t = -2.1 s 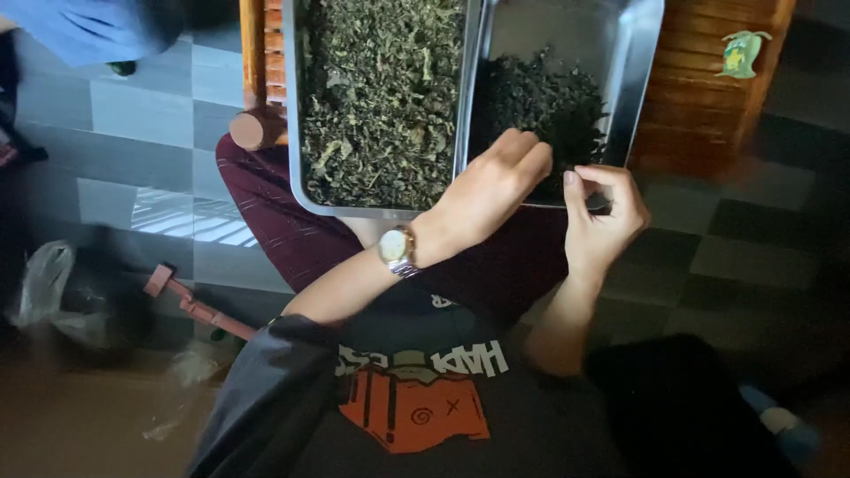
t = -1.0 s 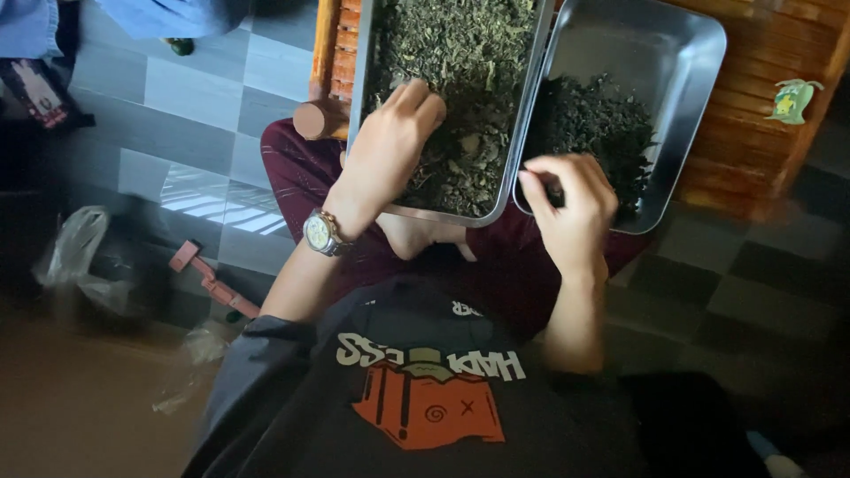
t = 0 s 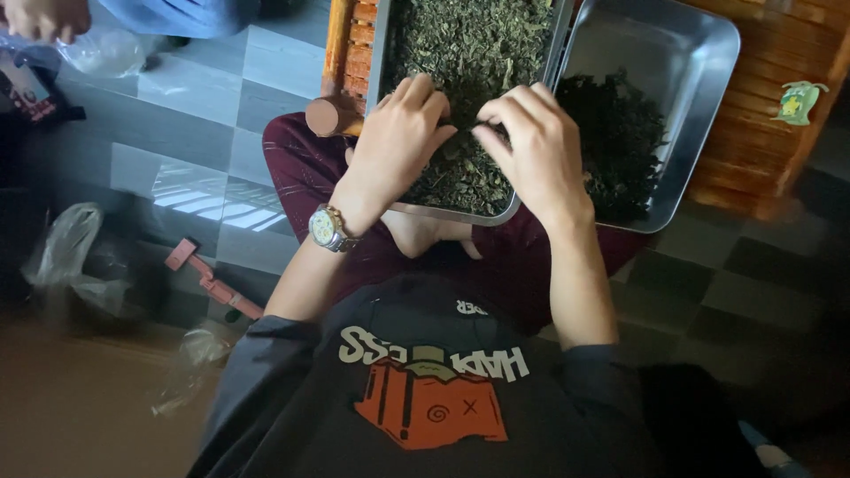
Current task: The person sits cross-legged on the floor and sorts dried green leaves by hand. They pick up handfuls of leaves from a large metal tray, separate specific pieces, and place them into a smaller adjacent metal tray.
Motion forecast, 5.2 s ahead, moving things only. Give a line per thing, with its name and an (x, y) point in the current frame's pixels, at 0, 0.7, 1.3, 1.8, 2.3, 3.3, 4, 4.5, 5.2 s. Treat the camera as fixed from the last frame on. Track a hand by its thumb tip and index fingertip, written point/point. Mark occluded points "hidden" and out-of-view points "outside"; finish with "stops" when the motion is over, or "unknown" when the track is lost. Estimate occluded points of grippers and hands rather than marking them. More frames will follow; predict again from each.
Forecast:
left hand: (452, 133)/(437, 114) (452, 125)/(431, 121) (471, 144)/(460, 129) (461, 128)/(460, 131) (467, 134)/(463, 131) (469, 139)/(463, 139) (475, 153)/(475, 94) (437, 94)/(461, 84) (433, 158)/(434, 128)
right hand: (476, 128)/(487, 116) (475, 142)/(482, 128) (482, 138)/(489, 127) (481, 139)/(488, 130) (480, 136)/(485, 130) (502, 140)/(504, 144) (607, 173)/(612, 183) (585, 173)/(589, 180) (507, 153)/(509, 147)

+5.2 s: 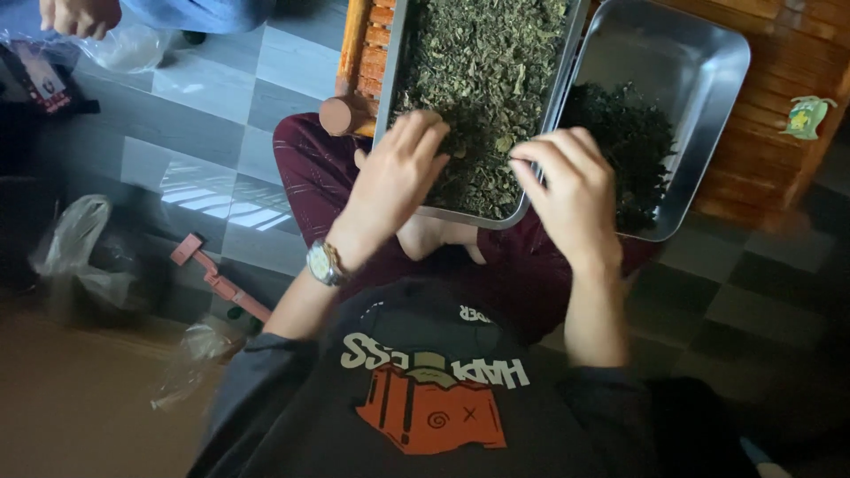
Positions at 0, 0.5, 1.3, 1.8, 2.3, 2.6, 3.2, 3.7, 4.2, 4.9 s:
left hand: (443, 160)/(445, 130) (445, 170)/(444, 134) (446, 178)/(432, 141) (448, 175)/(432, 137) (449, 177)/(439, 142) (447, 175)/(437, 144) (444, 174)/(440, 144) (442, 174)/(440, 145) (444, 174)/(442, 143) (464, 143)/(467, 108)
right hand: (516, 157)/(519, 152) (464, 134)/(468, 126) (471, 130)/(480, 134) (489, 140)/(496, 142) (519, 151)/(522, 153) (540, 158)/(545, 162) (630, 182)/(629, 190) (621, 185)/(618, 189) (605, 182)/(605, 186) (604, 185)/(602, 192)

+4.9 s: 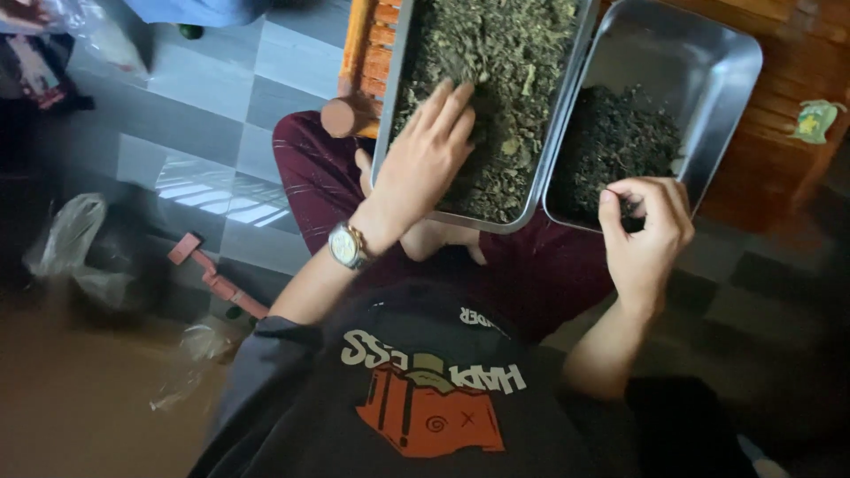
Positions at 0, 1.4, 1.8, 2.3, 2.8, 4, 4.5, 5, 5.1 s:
left hand: (470, 144)/(473, 108) (471, 197)/(467, 180) (466, 201)/(466, 184) (459, 204)/(464, 186) (459, 208)/(463, 188) (459, 207)/(461, 192) (460, 206)/(461, 193) (449, 207)/(458, 196) (445, 205)/(455, 195)
right hand: (614, 188)/(612, 195) (495, 148)/(495, 140) (482, 136)/(481, 132) (452, 130)/(460, 118) (454, 121)/(460, 121) (539, 162)/(544, 163) (544, 165)/(546, 167) (551, 167)/(556, 167) (562, 169)/(569, 170)

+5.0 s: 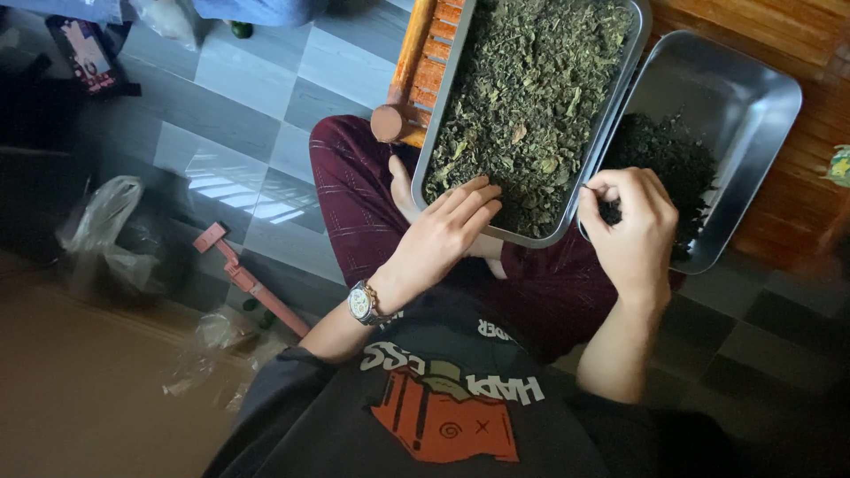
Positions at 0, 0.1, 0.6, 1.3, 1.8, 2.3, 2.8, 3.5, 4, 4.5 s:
left hand: (488, 215)/(498, 205) (484, 213)/(495, 204) (472, 198)/(472, 166) (522, 121)/(538, 100) (510, 165)/(531, 132) (502, 203)/(511, 184) (494, 189)/(498, 175) (492, 194)/(494, 175) (492, 196)/(495, 176) (508, 148)/(497, 148)
right hand: (589, 185)/(595, 186) (600, 188)/(608, 189) (686, 211)/(696, 221) (557, 184)/(554, 180) (548, 184)/(544, 162) (545, 145)/(545, 117) (536, 132)/(546, 116) (533, 116)/(545, 108) (573, 136)/(582, 135) (675, 214)/(681, 215)

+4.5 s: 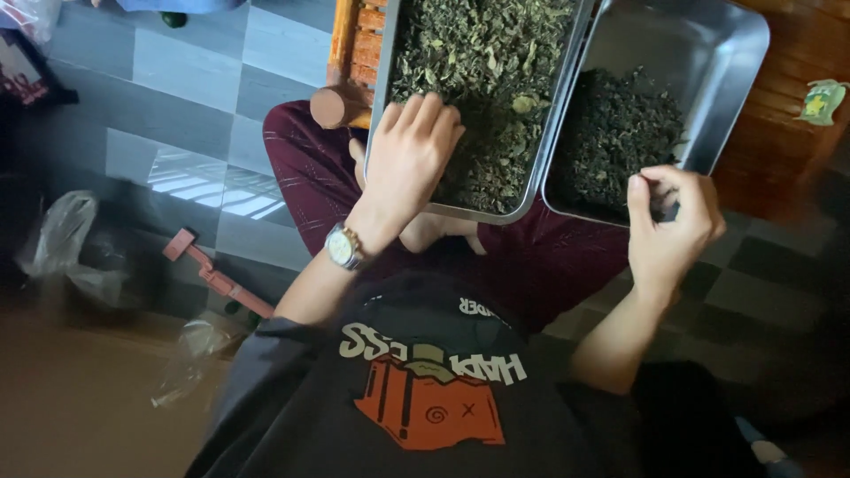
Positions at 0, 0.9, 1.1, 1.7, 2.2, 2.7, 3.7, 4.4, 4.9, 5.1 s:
small dark dried leaf piece: hidden hidden hidden (470, 128) (468, 128) (470, 135) (637, 168) hidden hidden hidden
left hand: (461, 122)/(449, 124) (453, 121)/(457, 122) (459, 119)/(461, 119) (474, 139)/(479, 128) (460, 123)/(475, 113) (456, 134)/(484, 119) (623, 180)/(659, 149) (652, 213)/(697, 162) (492, 133)/(507, 129) (470, 146)/(476, 137)
right hand: (642, 175)/(648, 176) (613, 187)/(619, 189) (606, 187)/(611, 188) (527, 163)/(526, 153) (468, 136)/(478, 123) (481, 139)/(485, 129) (650, 160)/(657, 158) (653, 173)/(683, 174) (610, 181)/(627, 173) (604, 180)/(617, 173)

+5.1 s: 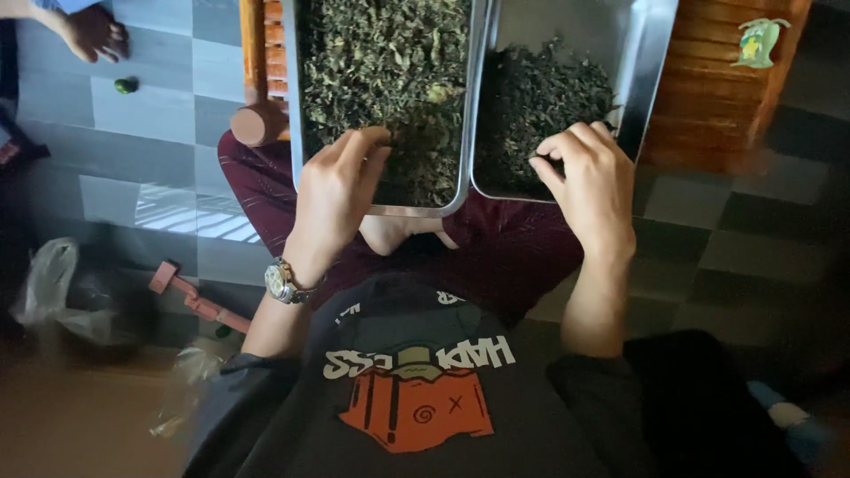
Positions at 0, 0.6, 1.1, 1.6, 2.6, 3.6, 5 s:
left hand: (384, 146)/(386, 137) (380, 165)/(383, 156) (378, 174)/(385, 170) (396, 175)/(400, 170) (385, 175)/(389, 168) (390, 176)/(390, 169) (368, 381)/(384, 407)
right hand: (535, 160)/(544, 151) (546, 156)/(553, 155) (488, 129)/(488, 130) (533, 156)/(543, 145) (483, 138)/(482, 130) (514, 131)/(517, 133) (529, 139)/(531, 157)

